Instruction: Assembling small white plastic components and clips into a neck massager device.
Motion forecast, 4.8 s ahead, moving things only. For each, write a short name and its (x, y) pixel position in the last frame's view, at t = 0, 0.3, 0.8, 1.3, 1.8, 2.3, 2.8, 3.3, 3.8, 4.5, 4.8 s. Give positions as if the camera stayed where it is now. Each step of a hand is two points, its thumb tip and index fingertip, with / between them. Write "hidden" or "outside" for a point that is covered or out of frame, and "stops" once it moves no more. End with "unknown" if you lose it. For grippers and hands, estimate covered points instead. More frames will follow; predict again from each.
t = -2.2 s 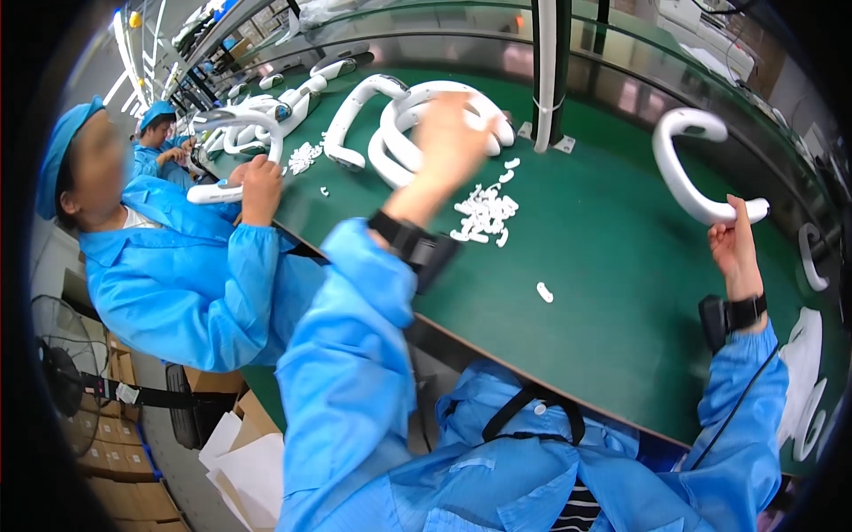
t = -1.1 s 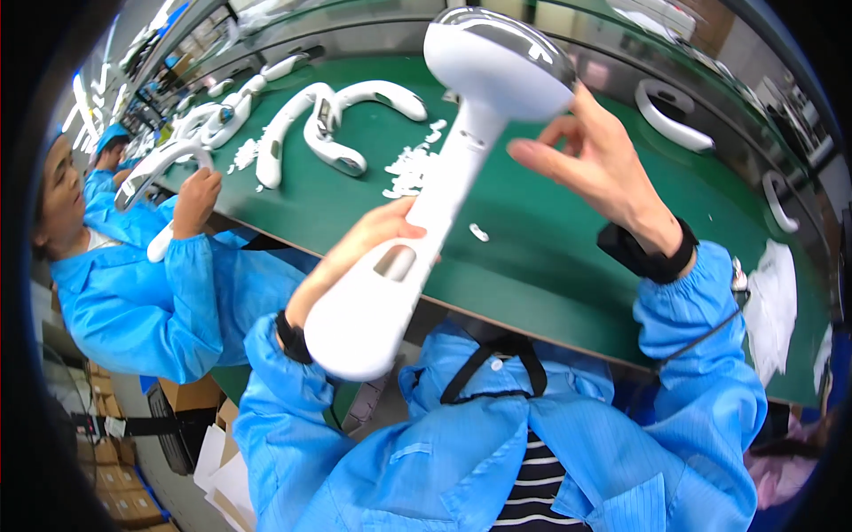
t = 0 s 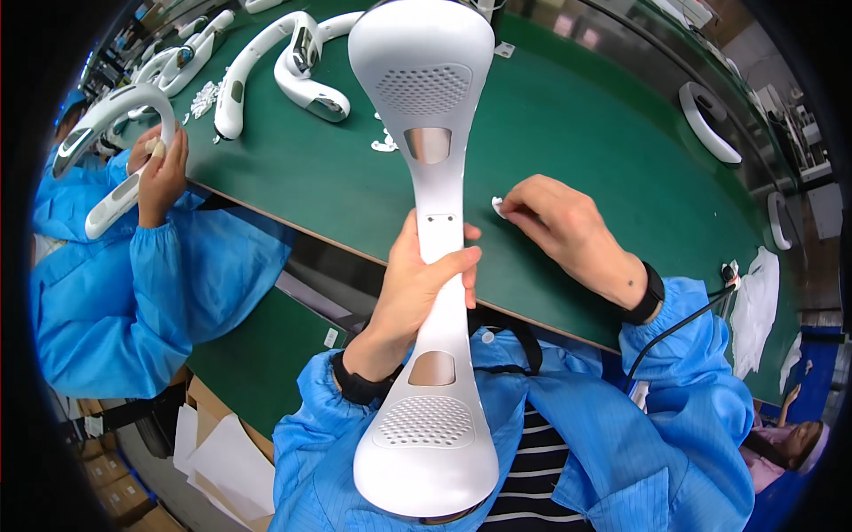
white U-shaped neck massager: (441, 237) (510, 239) (561, 260) (555, 259) (549, 258) (499, 257) (393, 244) (387, 229) (368, 219) (390, 193) (417, 192)
small white plastic clip: (498, 206) (555, 252) (593, 272) (585, 281) (582, 271) (542, 225) (446, 189) stops
pile of small white plastic clips: (387, 141) (387, 141) (387, 141) (387, 141) (387, 141) (387, 141) (387, 141) (387, 141) (408, 136) (493, 152) (532, 170)
left hand: (475, 247)/(455, 213) (539, 253)/(522, 213) (580, 272)/(564, 239) (573, 274)/(559, 242) (565, 270)/(553, 246) (515, 262)/(504, 233) (411, 241)/(406, 221) (410, 229)/(402, 211) (390, 218)/(381, 197) (410, 196)/(405, 175) (433, 198)/(434, 178)
right hand: (517, 219)/(516, 210) (556, 264)/(565, 249) (590, 282)/(589, 267) (591, 270)/(574, 262) (590, 264)/(574, 256) (549, 220)/(540, 218) (445, 161)/(450, 150) (488, 172)/(490, 158) (425, 172)/(392, 148) (497, 196)/(470, 150) (555, 183)/(545, 139)

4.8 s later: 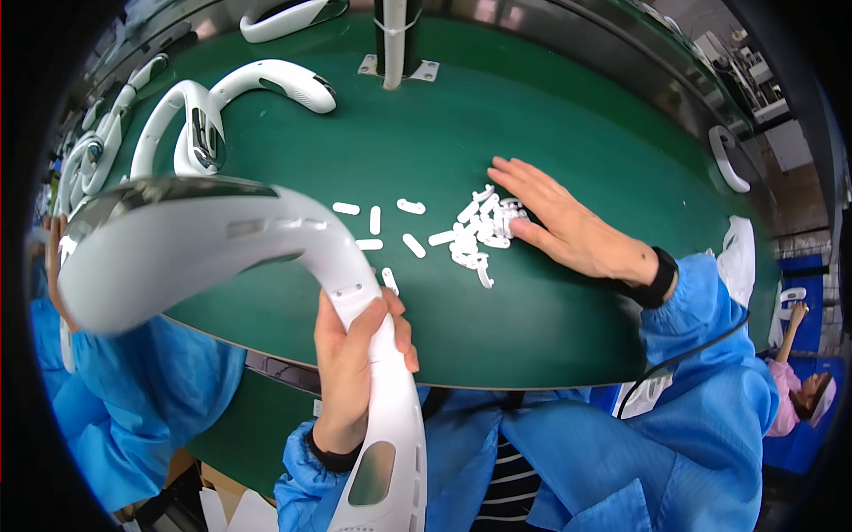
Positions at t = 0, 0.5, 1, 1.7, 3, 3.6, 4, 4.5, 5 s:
white U-shaped neck massager: (358, 302) (443, 354) (450, 361) (611, 375) (582, 382) (589, 391) (590, 392) (597, 401) (606, 405)
pile of small white plastic clips: (483, 227) (496, 243) stops
small white plastic clip: hidden hidden (456, 215) (569, 353) (559, 357) (546, 348) (550, 345) (546, 349) (544, 351)
left hand: (378, 304)/(373, 270) (441, 319)/(431, 287) (448, 319)/(435, 288) (571, 354)/(554, 312) (556, 363)/(538, 320) (563, 370)/(548, 322) (557, 369)/(547, 319) (557, 369)/(550, 315) (553, 358)/(545, 315)
right hand: (511, 234)/(492, 181) (534, 250)/(526, 233) (475, 216)/(477, 205) (576, 367)/(587, 358) (571, 364)/(567, 348) (556, 359)/(559, 344) (558, 357)/(563, 344) (560, 354)/(568, 344) (557, 352)/(556, 323)

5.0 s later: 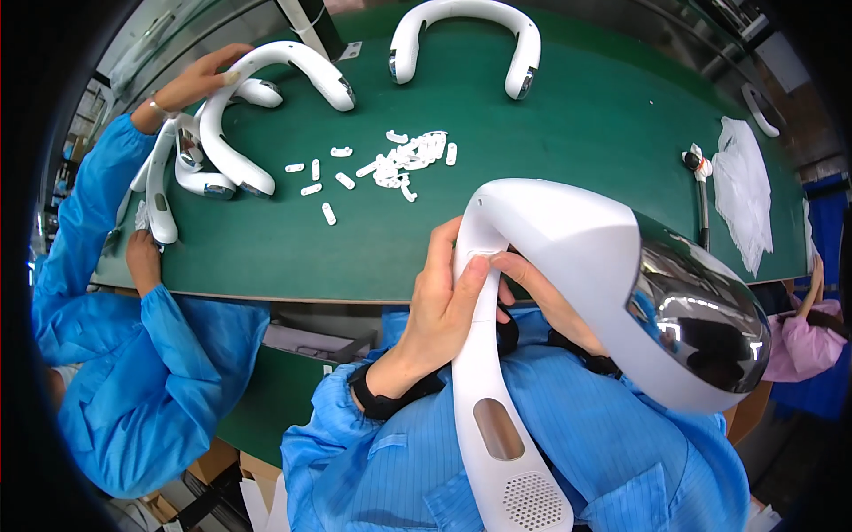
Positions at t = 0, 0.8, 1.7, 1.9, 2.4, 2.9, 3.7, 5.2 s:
white U-shaped neck massager: (477, 259) (490, 256) outside outside stops
white U-shaped neck massager: (216, 106) (216, 106) (243, 58) (218, 122) (177, 97) (309, 107) (365, 240) (444, 242)
white U-shaped neck massager: (467, 8) (467, 8) (467, 8) (467, 8) outside (650, 22) stops
left hand: (481, 254)/(479, 219) (457, 229)/(471, 217) (270, 74)/(253, 62) (224, 121)/(206, 113) (191, 95)/(191, 91) (350, 150)/(354, 114) (420, 244)/(407, 208) (487, 263)/(454, 223)
right hand: (500, 255)/(497, 227) (476, 237)/(470, 213) (602, 4)/(593, 23) (547, 9)/(562, 36) outside/(486, 11) (421, 15)/outside (460, 167)/(463, 155) (507, 269)/(506, 256)

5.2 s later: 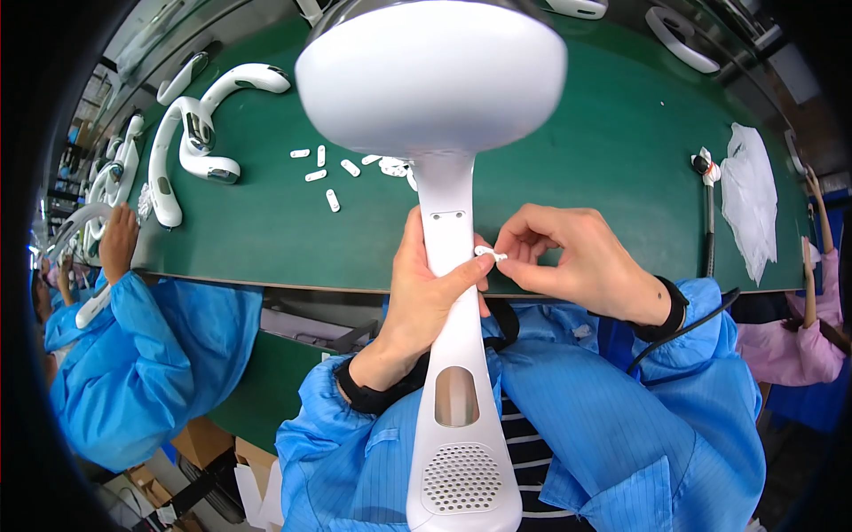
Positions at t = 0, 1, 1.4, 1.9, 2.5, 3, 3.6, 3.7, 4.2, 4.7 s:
white U-shaped neck massager: (449, 233) (468, 246) (468, 248) (481, 250) (480, 252) (476, 245) (326, 146) (301, 106) outside outside
white U-shaped neck massager: (177, 108) (177, 108) (177, 108) (177, 108) (177, 108) (177, 108) (177, 108) (177, 108) (176, 122) (158, 113)
left hand: (492, 257)/(460, 215) (498, 265)/(477, 203) (483, 258)/(476, 205) (470, 238)/(485, 209) (475, 247)/(478, 213) (465, 239)/(479, 218) (393, 91)/(399, 87) (374, 57)/(371, 49) (176, 187)/(155, 185) (172, 177)/(163, 186)
right hand: (512, 264)/(511, 250) (511, 252)/(512, 238) (503, 255)/(509, 241) (502, 260)/(506, 236) (494, 247)/(500, 216) (509, 228)/(502, 200) (496, 248)/(507, 143) (493, 150)/(509, 93) outside (467, 3)/(468, 8)

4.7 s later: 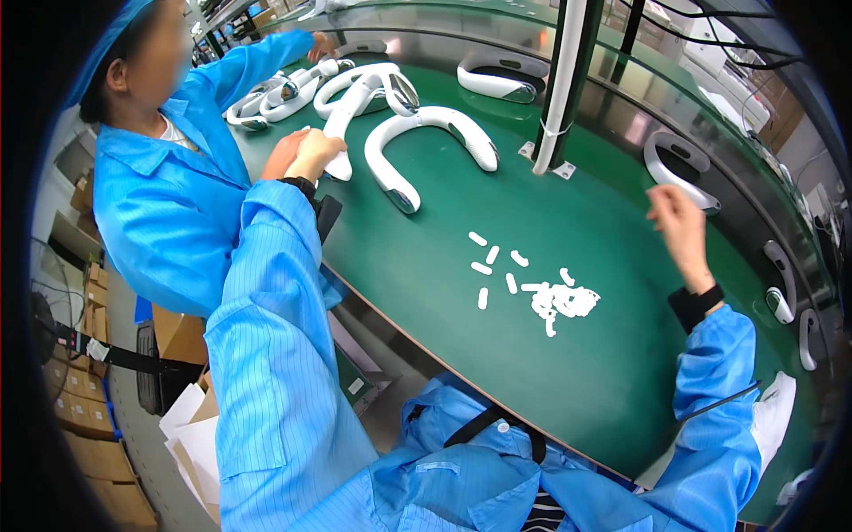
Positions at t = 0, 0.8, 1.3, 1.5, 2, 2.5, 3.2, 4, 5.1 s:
white U-shaped neck massager: (369, 81) (389, 94) (432, 123) stops
white U-shaped neck massager: (399, 124) (453, 140) (644, 336) (593, 357) (508, 343) (522, 349) (546, 374) (512, 433) (561, 397)
small white plastic clip: hidden hidden hidden hidden hidden (582, 309) (574, 383) hidden (571, 403)
left hand: (347, 145)/(332, 143) (351, 155)/(339, 140) (462, 185)/(457, 160) (584, 355)/(592, 315) (520, 352)/(521, 342) (546, 345)/(543, 327) (569, 392)/(568, 352) (544, 402)/(550, 371) (571, 410)/(591, 366)
right hand: (653, 196)/(650, 198) (563, 162)/(578, 157) (713, 352)/(743, 324) (678, 345)/(717, 322) (599, 306)/(599, 294) (590, 315)/(594, 307) (583, 395)/(591, 387) (583, 408)/(597, 399) (578, 410)/(590, 402)

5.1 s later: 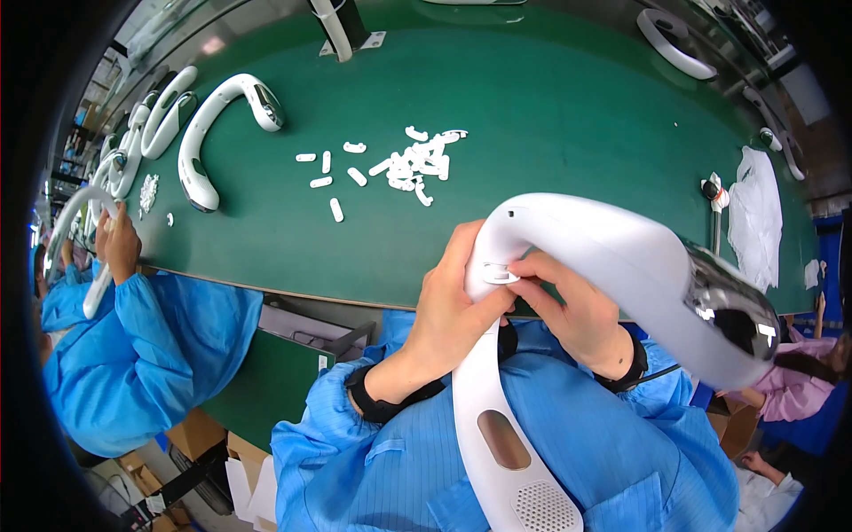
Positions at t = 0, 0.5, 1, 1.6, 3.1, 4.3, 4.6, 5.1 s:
white U-shaped neck massager: (482, 277) (471, 270) (472, 273) (460, 272) (480, 270) (470, 229) (381, 193) (410, 46)
small white plastic clip: (502, 277) (504, 269) (478, 264) hidden (488, 261) hidden hidden hidden
left hand: (506, 285)/(499, 221) (513, 276)/(487, 222) (508, 289)/(485, 230) (503, 285)/(481, 230) (484, 264)/(487, 216) (428, 201)/(470, 198) (379, 181)/(377, 180) (385, 103)/(345, 75)
right hand: (517, 281)/(522, 265) (518, 282)/(519, 255) (519, 275)/(502, 259) (538, 313)/(530, 287) (505, 265)/(507, 238) (488, 284)/(488, 202) (494, 371)/(477, 235) outside/(542, 6)

